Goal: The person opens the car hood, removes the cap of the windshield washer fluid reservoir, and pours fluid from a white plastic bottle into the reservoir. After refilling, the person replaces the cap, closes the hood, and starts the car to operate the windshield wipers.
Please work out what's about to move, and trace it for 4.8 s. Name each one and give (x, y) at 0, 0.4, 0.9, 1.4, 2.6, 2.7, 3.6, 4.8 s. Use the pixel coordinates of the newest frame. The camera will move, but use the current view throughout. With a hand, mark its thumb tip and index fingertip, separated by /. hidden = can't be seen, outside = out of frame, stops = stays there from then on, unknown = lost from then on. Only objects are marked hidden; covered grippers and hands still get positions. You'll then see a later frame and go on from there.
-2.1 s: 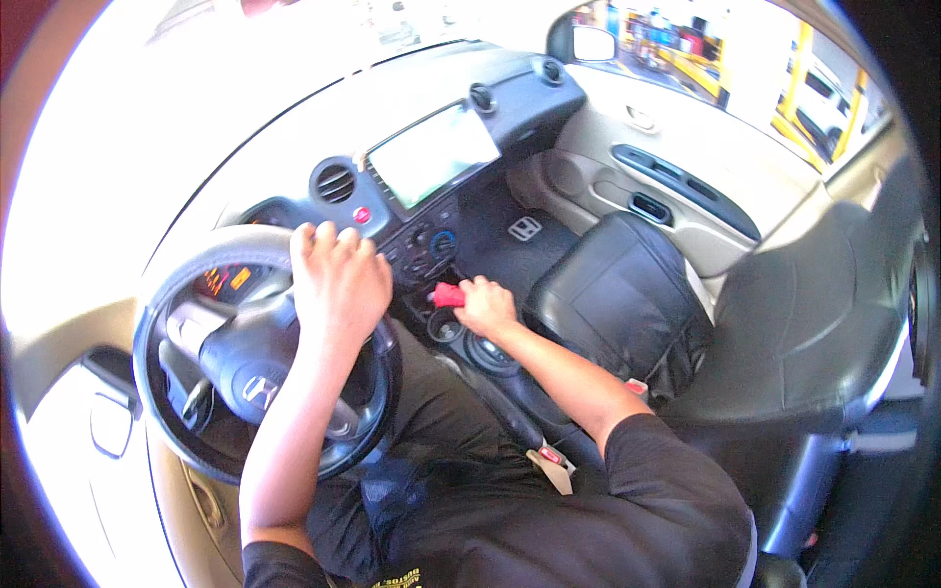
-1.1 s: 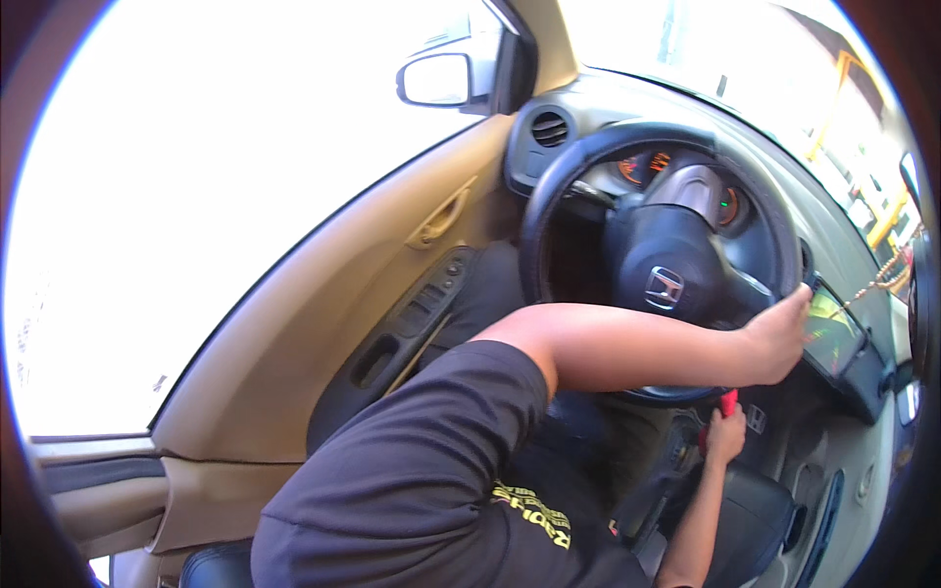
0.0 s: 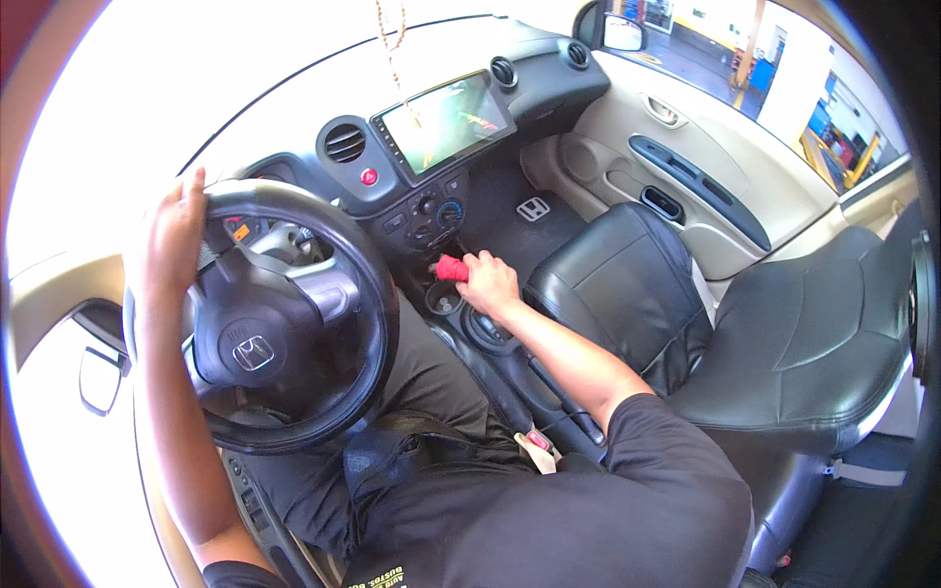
left hand: (198, 194)/(190, 184) (151, 346)/(121, 325) (284, 403)/(246, 375) (494, 311)/(504, 268) (252, 127)/(238, 97) (196, 117)/(186, 95) (440, 386)/(439, 345) (148, 238)/(139, 222)

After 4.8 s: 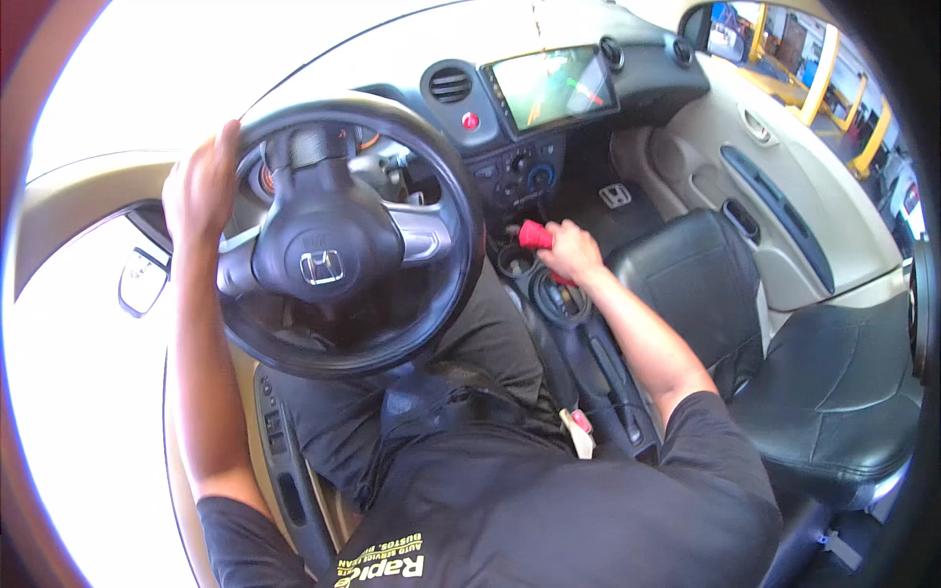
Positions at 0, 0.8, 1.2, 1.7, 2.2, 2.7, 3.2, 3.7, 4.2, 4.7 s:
gear shift lever with red knob: (540, 237) (541, 234) (548, 243) (555, 256) stops
left hand: (228, 141)/(219, 126) (189, 217)/(168, 198) (491, 156)/(462, 163) (214, 254)/(195, 229) (476, 150)/(453, 155) (508, 214)/(488, 216) (235, 209)/(202, 166) (451, 68)/outside (291, 313)/(260, 287) (273, 308)/(248, 281)
right hand: (542, 253)/(549, 236) (542, 247)/(552, 234) (549, 258)/(561, 245) (557, 268)/(566, 257) stops

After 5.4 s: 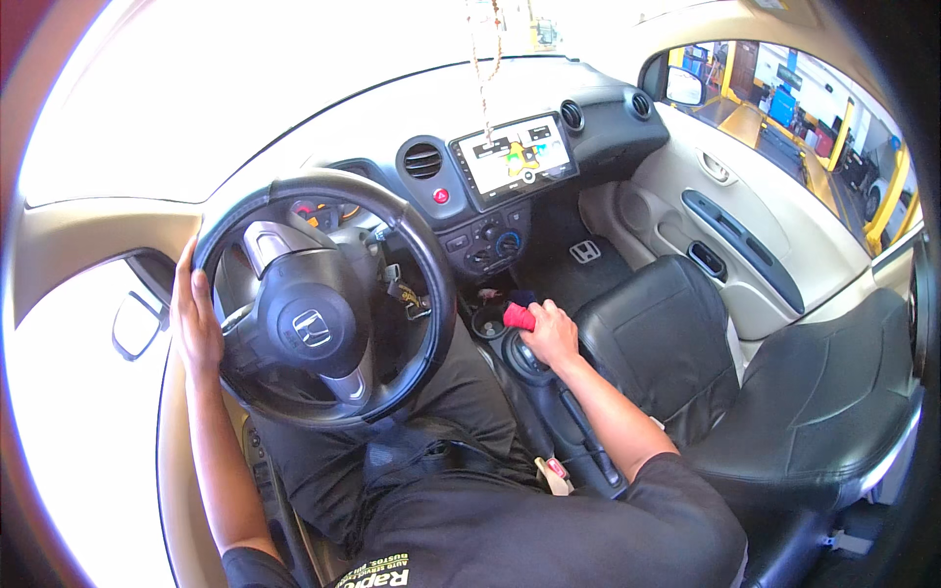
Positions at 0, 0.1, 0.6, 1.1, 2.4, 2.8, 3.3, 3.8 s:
left hand: (195, 267)/(191, 241) (200, 238)/(208, 225) (218, 208)/(222, 204) (207, 243)/(194, 216) (499, 260)/(506, 212) (415, 154)/(412, 146) (423, 386)/(445, 352) (344, 169)/(345, 137)

